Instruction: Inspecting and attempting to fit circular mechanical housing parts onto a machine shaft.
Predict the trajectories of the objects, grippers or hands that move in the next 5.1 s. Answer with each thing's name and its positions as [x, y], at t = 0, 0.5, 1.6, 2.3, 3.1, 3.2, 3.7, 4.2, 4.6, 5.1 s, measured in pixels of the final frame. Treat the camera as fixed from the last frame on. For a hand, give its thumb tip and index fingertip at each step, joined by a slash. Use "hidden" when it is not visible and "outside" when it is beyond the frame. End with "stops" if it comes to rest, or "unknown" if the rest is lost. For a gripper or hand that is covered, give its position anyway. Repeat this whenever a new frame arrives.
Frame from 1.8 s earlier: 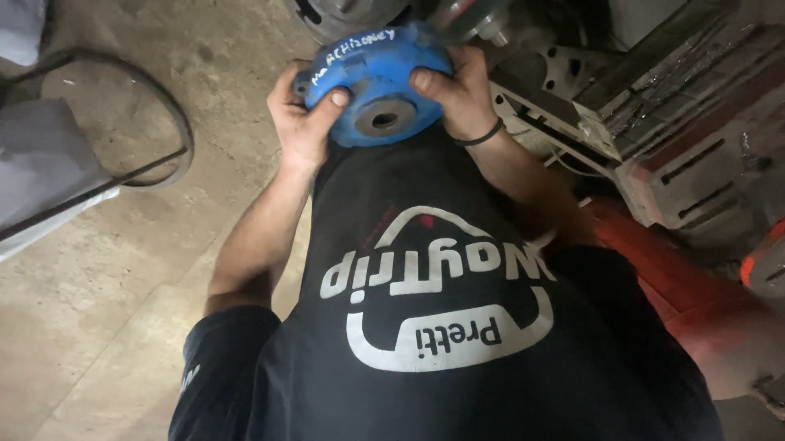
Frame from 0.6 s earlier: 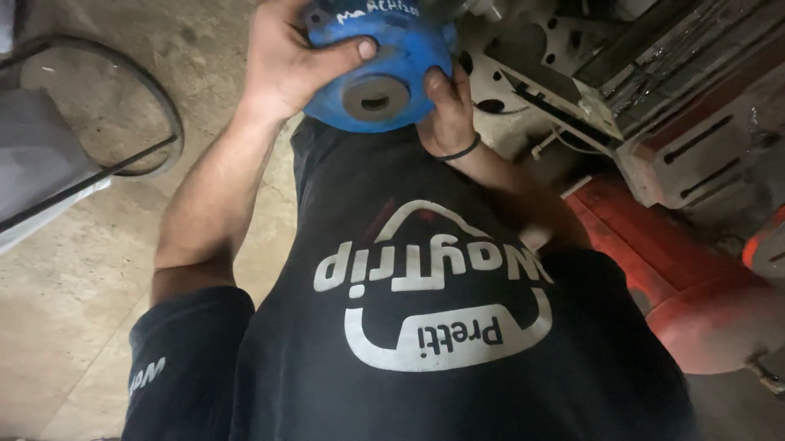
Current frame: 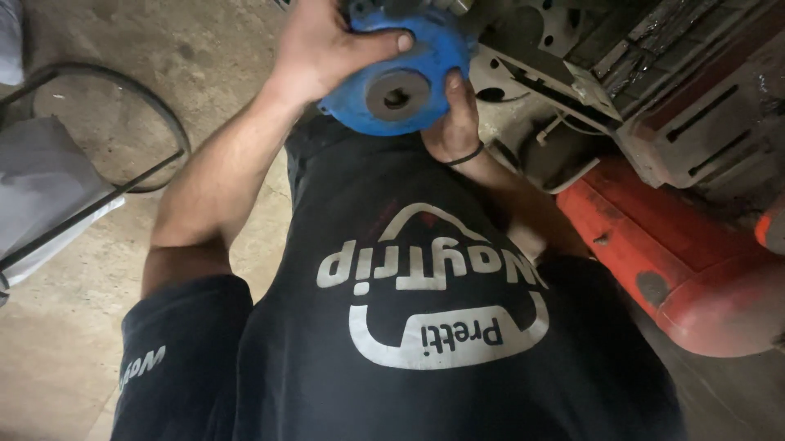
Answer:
blue circular motor end cover: [395, 71] [391, 67] [428, 71] [403, 74] [389, 80] [386, 77] [374, 85] [376, 74] [380, 79] [337, 69]
left hand: [400, 48]/[392, 3] [384, 51]/outside [388, 71]/[368, 1] [352, 86]/[332, 24] [358, 98]/[353, 42] [356, 91]/[348, 30] [355, 96]/[350, 38] [357, 87]/[356, 26] [366, 79]/[366, 19] [339, 70]/[340, 17]
right hand: [456, 83]/[430, 46] [453, 70]/[424, 34] [490, 65]/[458, 33] [457, 80]/[442, 44] [449, 82]/[427, 43] [448, 75]/[427, 34] [432, 90]/[411, 59] [435, 82]/[424, 44] [439, 77]/[422, 46] [385, 106]/[378, 74]

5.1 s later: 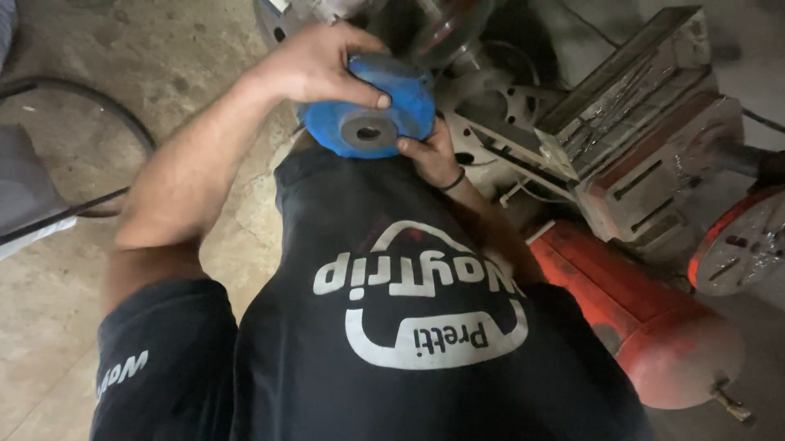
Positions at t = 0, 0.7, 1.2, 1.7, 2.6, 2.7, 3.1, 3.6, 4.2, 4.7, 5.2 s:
blue circular motor end cover: [368, 108] [369, 95] [379, 99] [410, 109] [386, 107] [396, 107] [411, 108] [349, 170] [392, 115] [407, 108] [400, 128]
left hand: [381, 105]/[384, 67] [340, 83]/[336, 50] [359, 83]/[353, 55] [411, 96]/[404, 70] [371, 86]/[363, 63] [387, 85]/[377, 64] [403, 83]/[395, 62] [333, 199]/[312, 171] [403, 140]/[383, 112] [435, 93]/[422, 66] [412, 132]/[404, 99]
right hand: [399, 144]/[395, 119] [407, 136]/[400, 115] [402, 142]/[397, 121] [417, 155]/[414, 132] [409, 150]/[401, 129] [415, 152]/[408, 130] [434, 150]/[428, 124] [385, 184]/[374, 133] [427, 77]/[407, 69] [440, 66]/[405, 60] [446, 88]/[416, 75]

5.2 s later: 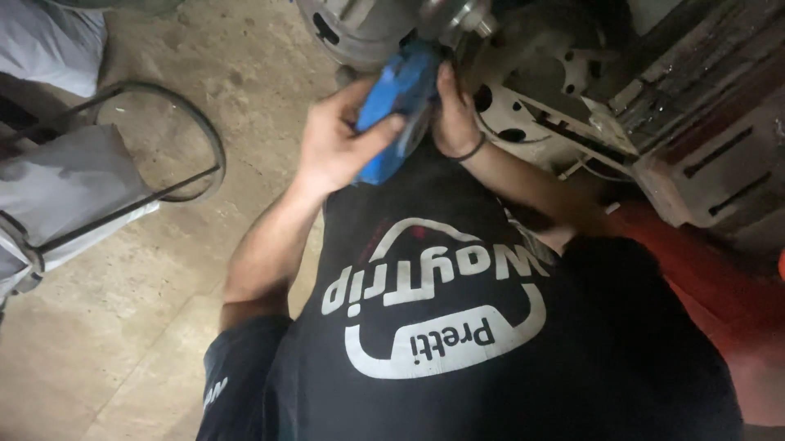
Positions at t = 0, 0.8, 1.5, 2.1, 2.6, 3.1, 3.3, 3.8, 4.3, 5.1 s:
blue circular motor end cover: [399, 113] [402, 85] [437, 79] [414, 97] [420, 69] [425, 69] [409, 68] [397, 92] [434, 79] [443, 76]
left hand: [397, 119]/[390, 82] [383, 126]/[365, 44] [434, 80]/outside [402, 108]/[404, 39] [357, 56]/[393, 10] [352, 22]/outside [338, 29]/[379, 4] [349, 95]/[368, 72] [365, 54]/[411, 39] [351, 45]/[405, 14]
right hand: [454, 64]/[423, 52] [458, 50]/[408, 44] [480, 47]/[428, 40] [465, 50]/[450, 26] [469, 38]/[412, 30] [467, 57]/[424, 49] [460, 52]/[414, 47] [467, 83]/[438, 67] [485, 65]/[445, 47] [505, 82]/[468, 57]

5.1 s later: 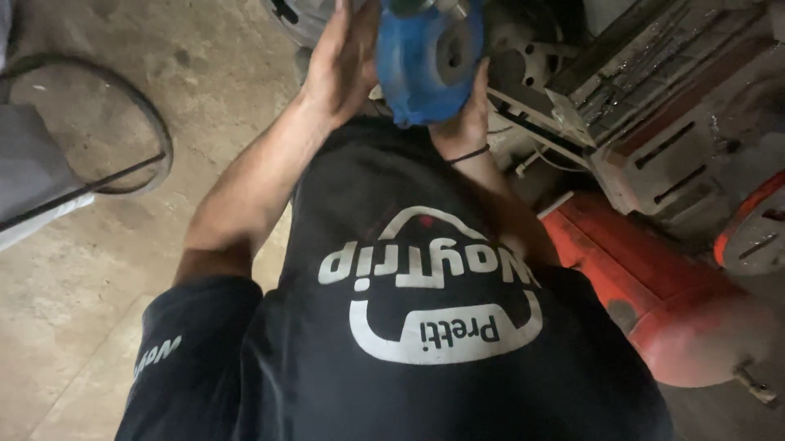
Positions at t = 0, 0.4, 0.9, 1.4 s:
blue circular motor end cover: [430, 55] [368, 96] [356, 96] [324, 89]
left hand: [339, 14]/outside [305, 41]/[360, 39] [282, 74]/[337, 30] [290, 98]/[297, 61]
right hand: [490, 66]/[452, 38] [406, 132]/[421, 108] [383, 132]/[376, 132] [365, 154]/[356, 105]

